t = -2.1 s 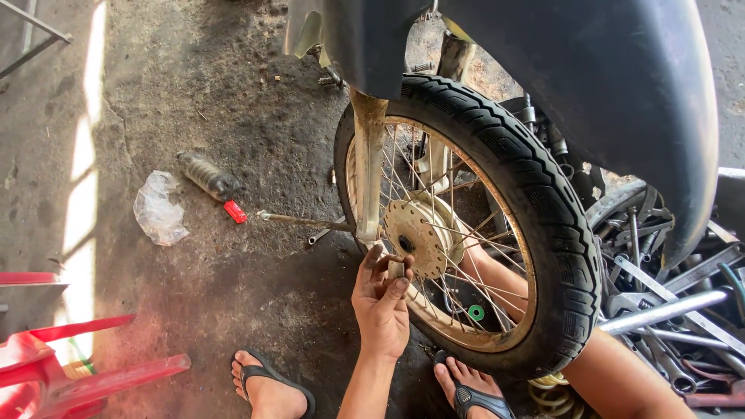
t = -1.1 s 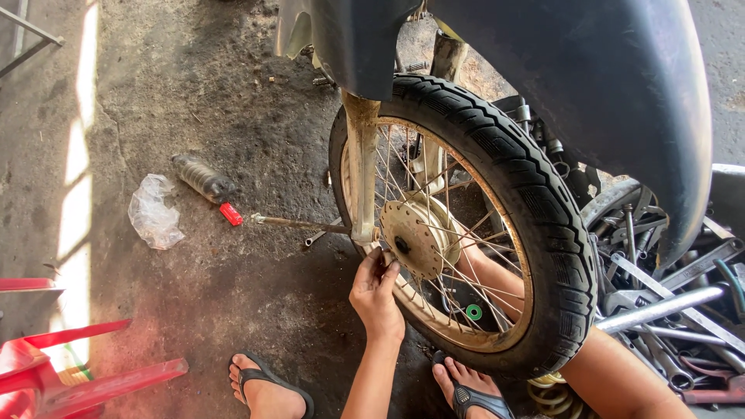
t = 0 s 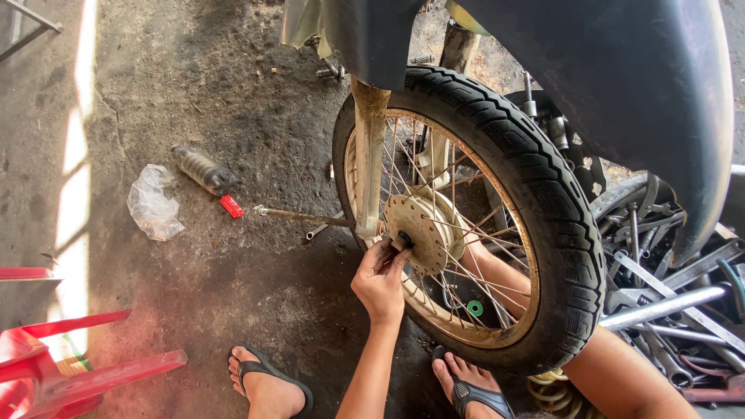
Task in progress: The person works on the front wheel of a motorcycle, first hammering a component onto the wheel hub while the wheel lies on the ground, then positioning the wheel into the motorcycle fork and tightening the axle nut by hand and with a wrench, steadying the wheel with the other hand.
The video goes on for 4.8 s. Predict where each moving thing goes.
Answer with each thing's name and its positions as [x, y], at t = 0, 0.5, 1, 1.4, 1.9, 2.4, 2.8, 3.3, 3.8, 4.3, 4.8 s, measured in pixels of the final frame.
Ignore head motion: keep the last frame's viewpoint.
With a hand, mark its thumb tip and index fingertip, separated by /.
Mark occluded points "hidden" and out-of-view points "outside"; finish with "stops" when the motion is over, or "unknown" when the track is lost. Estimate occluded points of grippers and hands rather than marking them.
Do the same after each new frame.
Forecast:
spoked motorcycle wheel with black tire: [467, 221] [468, 221] [469, 222] [468, 222] [467, 218] [469, 215] [464, 215] [462, 214] [456, 212] stops
left hand: [402, 251]/[390, 240] [400, 255]/[391, 239] [402, 255]/[391, 236] [406, 251]/[394, 235] [402, 252]/[397, 232] [406, 245]/[396, 232] [404, 238]/[396, 225] [403, 234]/[401, 242] [402, 238]/[389, 228] [401, 238]/[388, 216] [402, 236]/[386, 221]
right hand: [435, 210]/[412, 209] [431, 212]/[410, 207] [441, 211]/[414, 215] [434, 212]/[413, 213] [437, 364]/[450, 351] [436, 339]/[448, 326] [428, 241]/[437, 236] [457, 274]/[461, 265] [465, 282]/[466, 269] stops

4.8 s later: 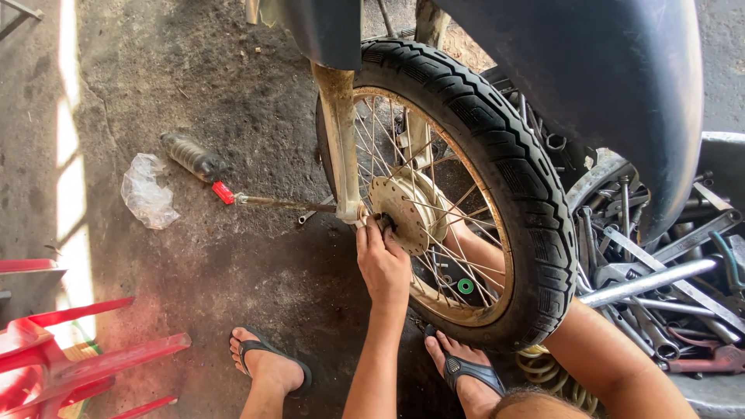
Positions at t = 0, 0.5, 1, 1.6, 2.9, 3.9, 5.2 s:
left hand: [385, 229]/[369, 214] [388, 226]/[378, 224] [387, 232]/[366, 214] [389, 228]/[374, 220] [390, 227]/[373, 217] [368, 241]/[371, 215] [376, 239]/[373, 226]
right hand: [458, 276]/[456, 257] [458, 276]/[455, 256] [458, 276]/[453, 253] [457, 278]/[450, 253] [402, 247]/[396, 219] [414, 210]/[396, 207] [424, 201]/[405, 207]

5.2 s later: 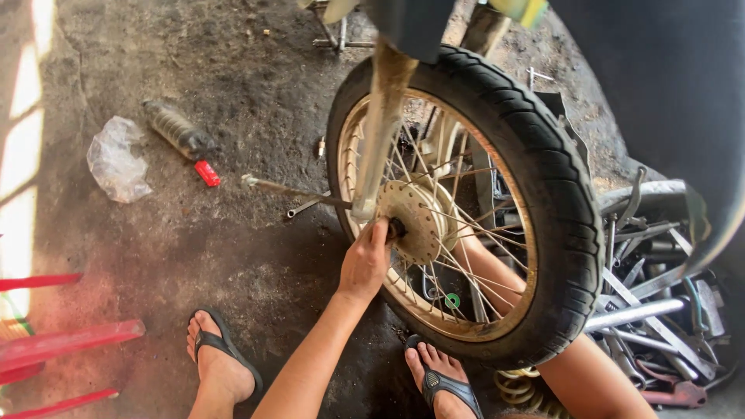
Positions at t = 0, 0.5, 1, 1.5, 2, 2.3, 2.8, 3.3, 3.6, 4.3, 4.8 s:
spoked motorcycle wheel with black tire: [461, 207] [451, 196] [345, 191] stops
left hand: [382, 237]/[384, 223] [401, 243]/[391, 226] [403, 240]/[390, 231] [400, 245]/[398, 236] [391, 244]/[384, 230] [390, 242]/[386, 227] [381, 234]/[385, 222] [389, 233]/[390, 231] [392, 240]/[395, 237] [382, 242]/[379, 227] [385, 235]/[380, 229]
right hand: [436, 207]/[413, 210] [585, 181]/[556, 183] [680, 264]/[688, 243] [413, 262]/[421, 239] [394, 249]/[396, 231] [393, 248]/[397, 233] [390, 239]/[395, 242] [389, 237]/[392, 241] [392, 239]/[401, 241] [393, 243]/[396, 235] [395, 235]/[397, 234]

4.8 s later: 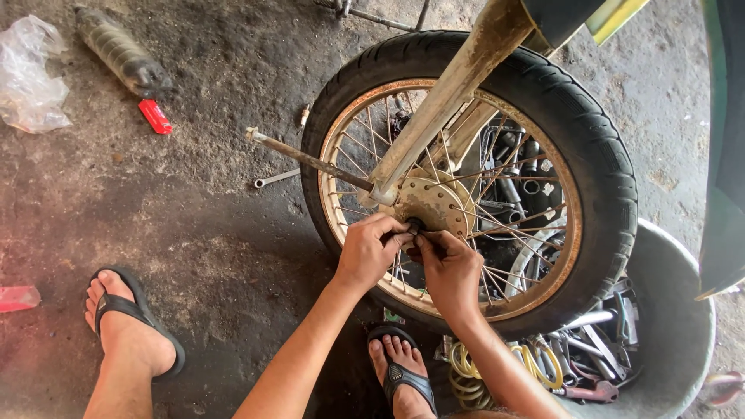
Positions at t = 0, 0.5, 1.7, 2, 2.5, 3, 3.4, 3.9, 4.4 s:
right hand: [422, 238]/[421, 236] [420, 233]/[419, 232] [417, 239]/[418, 240] [415, 241]/[415, 243] [413, 236]/[422, 234] [408, 231]/[420, 228] [412, 234]/[425, 241] [418, 232]/[420, 237] [430, 260]/[449, 249]

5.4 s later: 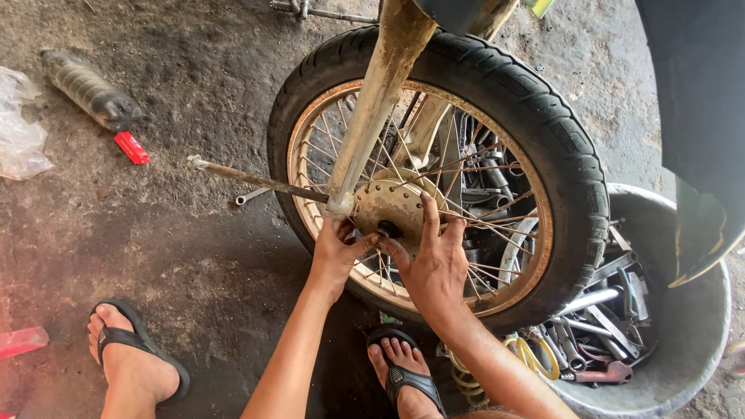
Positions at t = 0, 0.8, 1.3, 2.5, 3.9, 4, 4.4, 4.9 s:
left hand: [375, 236]/[338, 201] [383, 239]/[353, 202] [381, 236]/[355, 207] [383, 253]/[381, 238] [375, 241]/[332, 212] [382, 245]/[334, 207] [385, 242]/[351, 210] [382, 240]/[357, 216]
right hand: [385, 244]/[433, 193] [390, 241]/[433, 195] [391, 241]/[433, 195] [397, 253]/[427, 217] [394, 245]/[371, 235] [401, 247]/[376, 235] [399, 245]/[368, 242] [391, 244]/[370, 237]

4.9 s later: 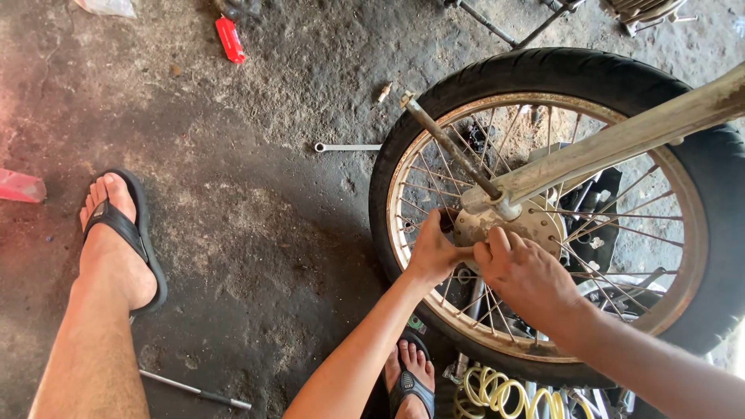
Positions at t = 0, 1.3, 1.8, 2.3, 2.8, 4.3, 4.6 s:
spoked motorcycle wheel with black tire: [555, 221] [555, 229] [556, 227] [574, 233] stops
left hand: [486, 255]/[459, 220] [481, 255]/[457, 224] [486, 257]/[443, 210] [483, 258]/[489, 242] [482, 261]/[479, 248] [480, 255]/[481, 248] [474, 254]/[475, 250]
right hand: [506, 266]/[491, 251] [491, 270]/[492, 262] [527, 275]/[561, 259] [529, 279]/[574, 257] [513, 279]/[550, 235] [512, 283]/[536, 263] [501, 279]/[505, 254]

